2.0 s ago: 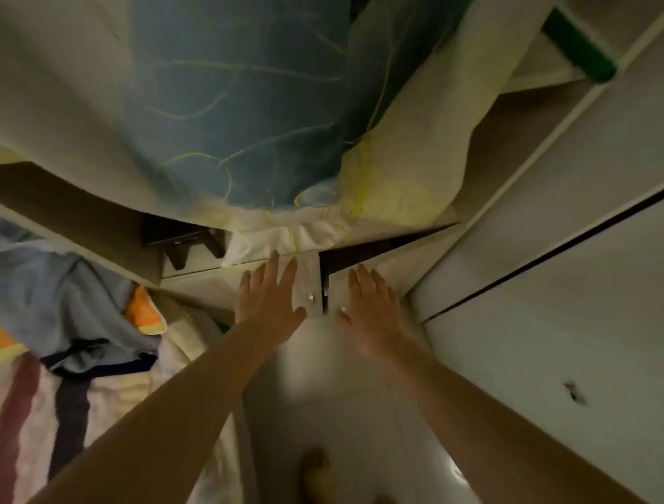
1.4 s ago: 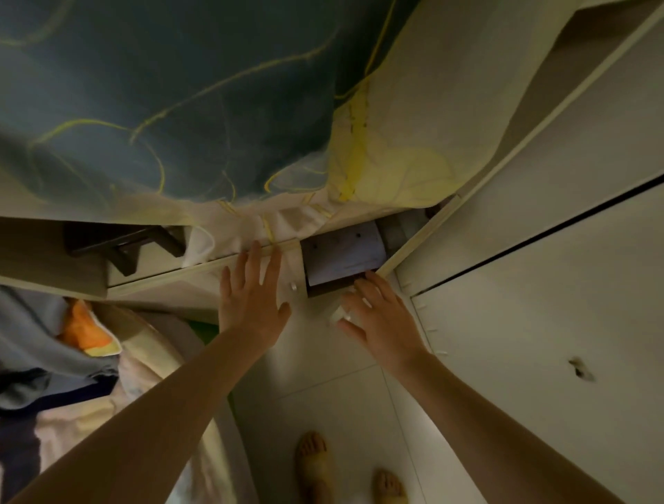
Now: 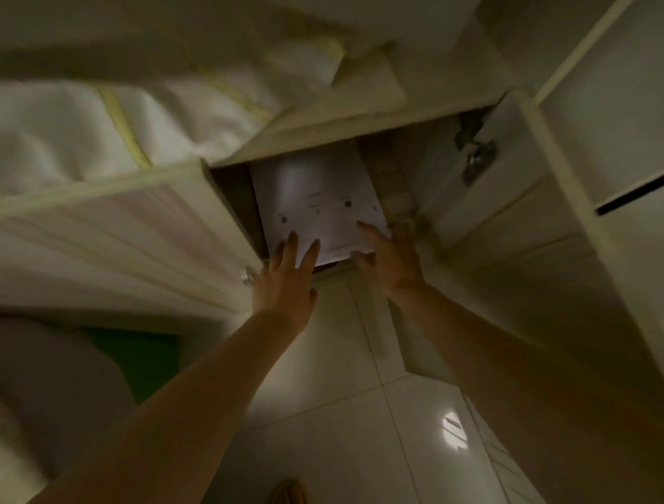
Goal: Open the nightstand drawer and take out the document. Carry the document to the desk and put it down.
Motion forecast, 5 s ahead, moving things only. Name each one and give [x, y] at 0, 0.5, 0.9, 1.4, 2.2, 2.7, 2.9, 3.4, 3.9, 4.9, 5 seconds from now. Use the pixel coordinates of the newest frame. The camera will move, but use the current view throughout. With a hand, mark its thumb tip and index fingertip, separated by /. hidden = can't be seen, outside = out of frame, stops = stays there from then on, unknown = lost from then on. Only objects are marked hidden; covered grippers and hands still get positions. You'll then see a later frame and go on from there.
stapled white paper document: [314, 201] [315, 210] [333, 239] [358, 318] hidden hidden hidden hidden hidden hidden hidden
left hand: [318, 284]/[317, 232] [315, 278]/[314, 245] [310, 307]/[298, 275] [325, 385]/[294, 326] unknown
right hand: [354, 249]/[361, 218] [356, 261]/[368, 228] [362, 299]/[386, 250] [403, 337]/[413, 299] unknown

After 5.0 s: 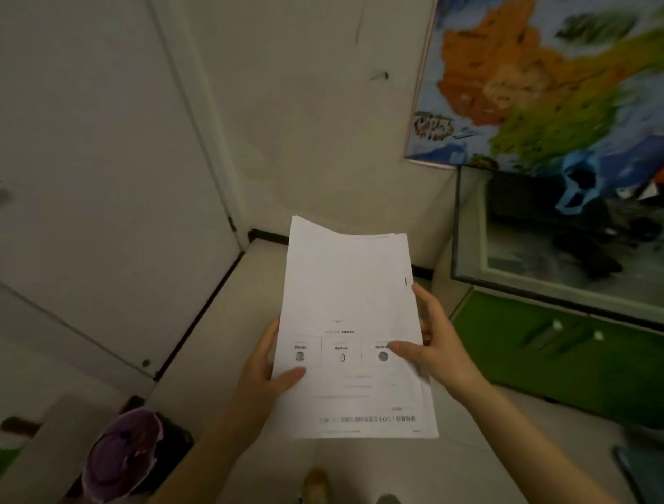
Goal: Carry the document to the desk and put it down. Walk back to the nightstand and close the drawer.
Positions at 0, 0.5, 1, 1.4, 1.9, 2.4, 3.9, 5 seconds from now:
stapled white paper document: [349, 330] [446, 269] [516, 238] [519, 239] [516, 248] [521, 243] hidden hidden
left hand: [311, 369]/[296, 318] [413, 277]/[410, 247] [497, 240]/[483, 223] [496, 246]/[493, 224] [490, 258]/[478, 236] [494, 249]/[473, 228] outside unknown
right hand: [388, 347]/[410, 287] [479, 284]/[498, 259] [546, 247]/[557, 235] [547, 246]/[557, 237] [543, 256]/[553, 248] [536, 239]/[542, 224] outside unknown

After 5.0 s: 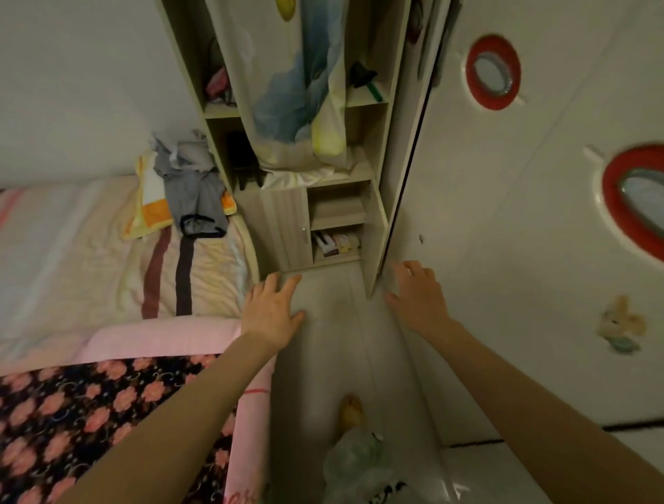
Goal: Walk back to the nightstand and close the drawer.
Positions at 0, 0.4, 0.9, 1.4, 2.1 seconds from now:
light wooden nightstand door: [375, 237] [375, 237] [375, 237] [379, 250] [353, 232]
left hand: [305, 307]/[296, 269] [312, 222]/[303, 199] [301, 192]/[297, 177] [309, 208]/[306, 196] [306, 208]/[300, 196]
right hand: [387, 290]/[394, 266] [369, 207]/[371, 190] [366, 198]/[372, 184] [373, 215]/[380, 202] [328, 200]/[329, 186]

